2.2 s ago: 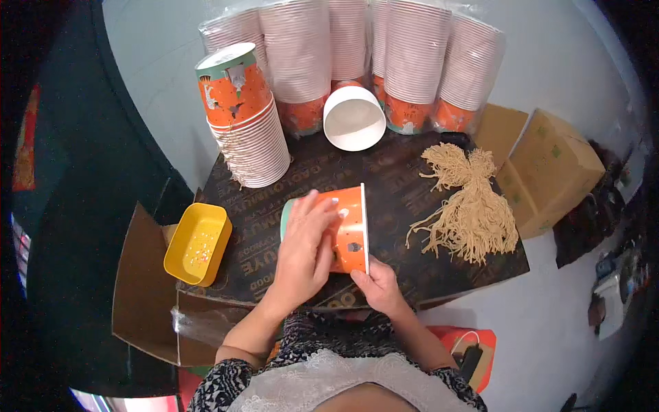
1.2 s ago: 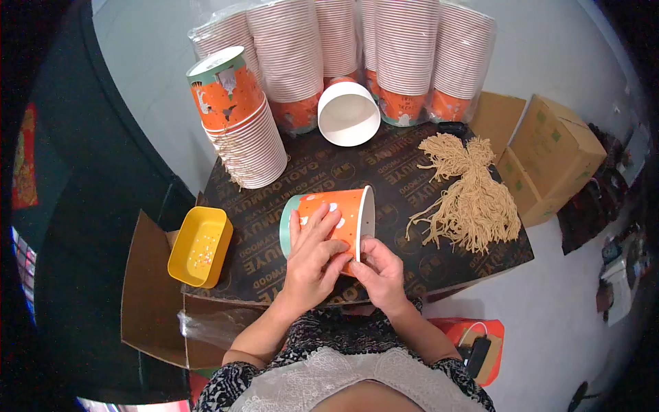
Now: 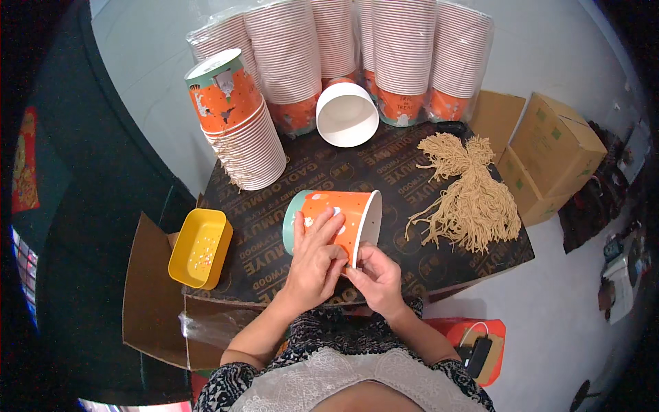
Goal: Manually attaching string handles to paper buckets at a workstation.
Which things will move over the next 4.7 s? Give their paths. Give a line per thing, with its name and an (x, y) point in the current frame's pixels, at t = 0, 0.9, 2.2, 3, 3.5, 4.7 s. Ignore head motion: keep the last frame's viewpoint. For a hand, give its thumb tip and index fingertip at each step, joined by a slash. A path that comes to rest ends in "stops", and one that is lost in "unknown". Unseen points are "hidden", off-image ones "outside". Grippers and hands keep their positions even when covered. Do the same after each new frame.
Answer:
orange paper bucket: (333, 225) (326, 212) stops
tan string handle: hidden hidden (447, 222) (401, 259) (396, 263) (395, 272)
left hand: (344, 258)/(342, 252) (184, 244)/(182, 247) (266, 255)/(270, 257) (378, 292)/(372, 276) (363, 295)/(360, 295) (312, 257)/(313, 252)
right hand: (347, 269)/(347, 262) (369, 240)/(369, 224) (447, 220)/(449, 224) (395, 264)/(390, 273) (371, 290)/(369, 279) (359, 272)/(367, 279)

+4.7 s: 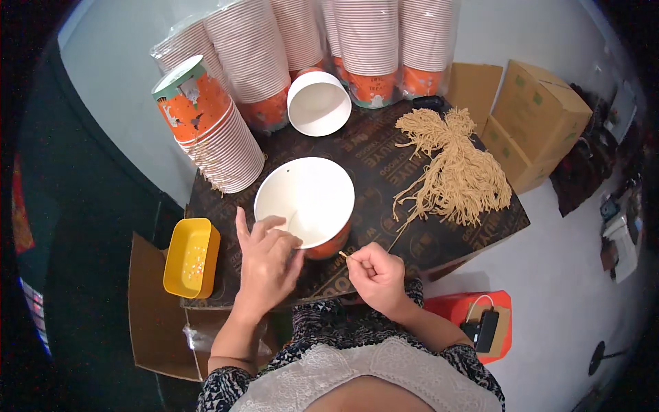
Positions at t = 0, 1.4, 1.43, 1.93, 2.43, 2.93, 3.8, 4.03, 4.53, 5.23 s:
tan string handle: (383, 255) (387, 255) (388, 255) (382, 255) (381, 247) (377, 221) (372, 206) (371, 214) (366, 204) (365, 214)
left hand: (297, 251)/(296, 246) (332, 253)/(345, 238) (333, 253)/(345, 239) (326, 243)/(321, 244) (338, 239)/(336, 245) (346, 240)/(345, 240) (352, 230)/(345, 231) (349, 225)/(343, 223) (343, 220)/(340, 209) (335, 222)/(329, 218)
right hand: (347, 260)/(355, 266) (347, 254)/(354, 255) (347, 254)/(354, 255) (349, 255)/(353, 251) (357, 251)/(354, 244) (362, 238)/(360, 236) (358, 224)/(357, 216) (356, 232)/(360, 226) (357, 216)/(350, 204) (355, 227)/(355, 225)

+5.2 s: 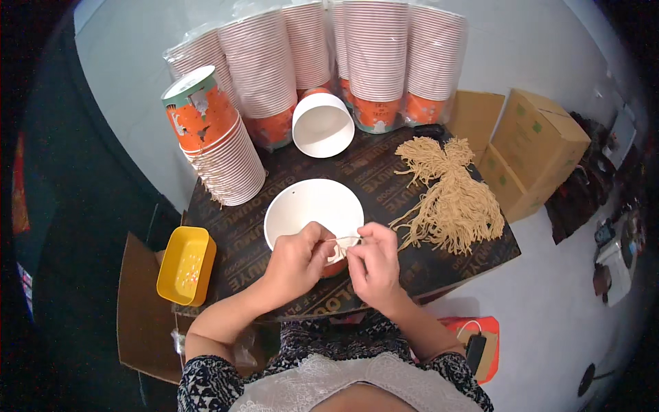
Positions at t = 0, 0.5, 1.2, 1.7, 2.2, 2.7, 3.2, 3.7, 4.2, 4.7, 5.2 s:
orange paper bucket: (314, 227) (313, 222) (318, 221) (319, 221) (320, 220) (321, 220) (303, 221) (341, 256) (304, 217) stops
tan string handle: (360, 240) (358, 251) (353, 251) (351, 255) (350, 251) (366, 264) (380, 249) (406, 207) (359, 219) (356, 223) (349, 215)
left hand: (331, 245)/(325, 241) (325, 234)/(323, 233) (339, 259)/(333, 254) (340, 249)/(329, 247) (335, 252)/(333, 243) (329, 251)/(329, 248) (314, 254)/(313, 249) (286, 291)/(304, 283) (302, 263)/(306, 249) (362, 294)/(359, 289) (342, 290)/(339, 290)
right hand: (349, 252)/(350, 250) (354, 260)/(355, 259) (346, 249)/(349, 247) (341, 258)/(343, 254) (345, 253)/(342, 252) (367, 264)/(370, 262) (394, 246)/(392, 250) (409, 202)/(405, 207) (404, 231)/(397, 232) (391, 234)/(384, 233) (351, 282)/(344, 272)

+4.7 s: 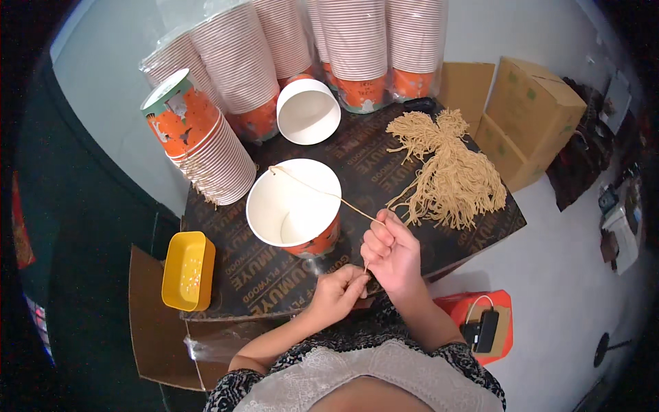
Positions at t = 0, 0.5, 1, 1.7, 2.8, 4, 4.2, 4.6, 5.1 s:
tan string handle: (352, 207) (344, 200) (341, 196) (340, 194) (334, 186) (316, 197) (324, 196) (328, 190) (331, 186)
left hand: (366, 280)/(363, 275) (344, 278)/(342, 279) (301, 264)/(303, 275) (306, 272)/(307, 280) (321, 235)/(317, 240) (338, 227)/(337, 228) (338, 223)/(336, 225) stops
right hand: (389, 215)/(382, 215) (353, 269)/(344, 259) (342, 259)/(349, 262) (333, 250)/(340, 259) (331, 237)/(338, 242) (333, 213)/(319, 204) (345, 211)/(332, 205) (351, 220)/(339, 209) (347, 212)/(337, 201)

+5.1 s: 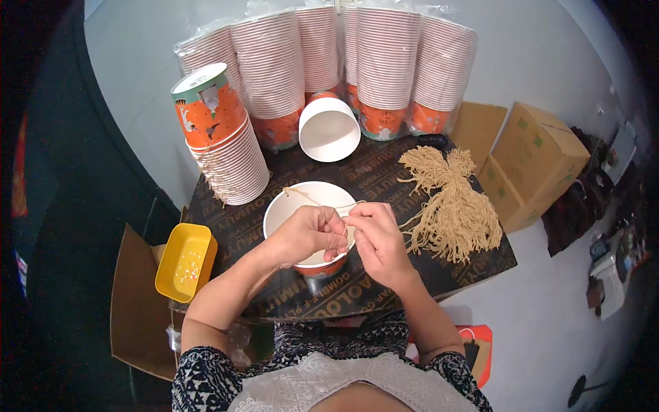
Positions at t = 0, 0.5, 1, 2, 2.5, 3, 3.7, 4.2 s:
tan string handle: (346, 206) (348, 207) (349, 211) (346, 208) (348, 218) (334, 218) (334, 219) (333, 231)
left hand: (345, 243)/(341, 240) (344, 240)/(343, 235) (345, 237)/(337, 229) (348, 242)/(343, 241) (344, 242)/(340, 238) (341, 242)/(339, 234) (336, 244)/(325, 236) (323, 231)/(316, 227)
right hand: (357, 232)/(350, 221) (359, 232)/(353, 223) (354, 239)/(352, 233) (361, 237)/(357, 228) (353, 249)/(353, 244) (354, 239)/(348, 228) (347, 241)/(347, 238) (348, 264)/(343, 257)

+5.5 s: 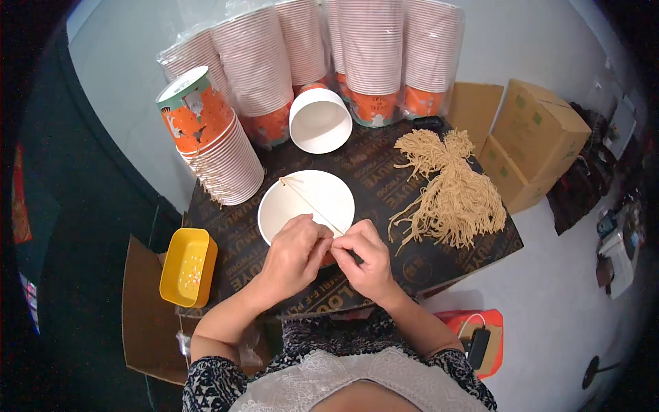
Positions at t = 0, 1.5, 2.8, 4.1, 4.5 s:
orange paper bucket: (307, 216) (319, 210) (152, 79) (195, 108) (195, 108)
tan string handle: (329, 222) (353, 222) hidden hidden hidden
left hand: (327, 241)/(323, 238) (287, 237)/(281, 227) (188, 71)/(184, 66) (287, 129)/(287, 121) (305, 110)/(306, 106)
right hand: (337, 247)/(337, 243) (348, 252)/(351, 251) (386, 270)/(384, 268) (383, 274)/(381, 270) (379, 277)/(378, 271)

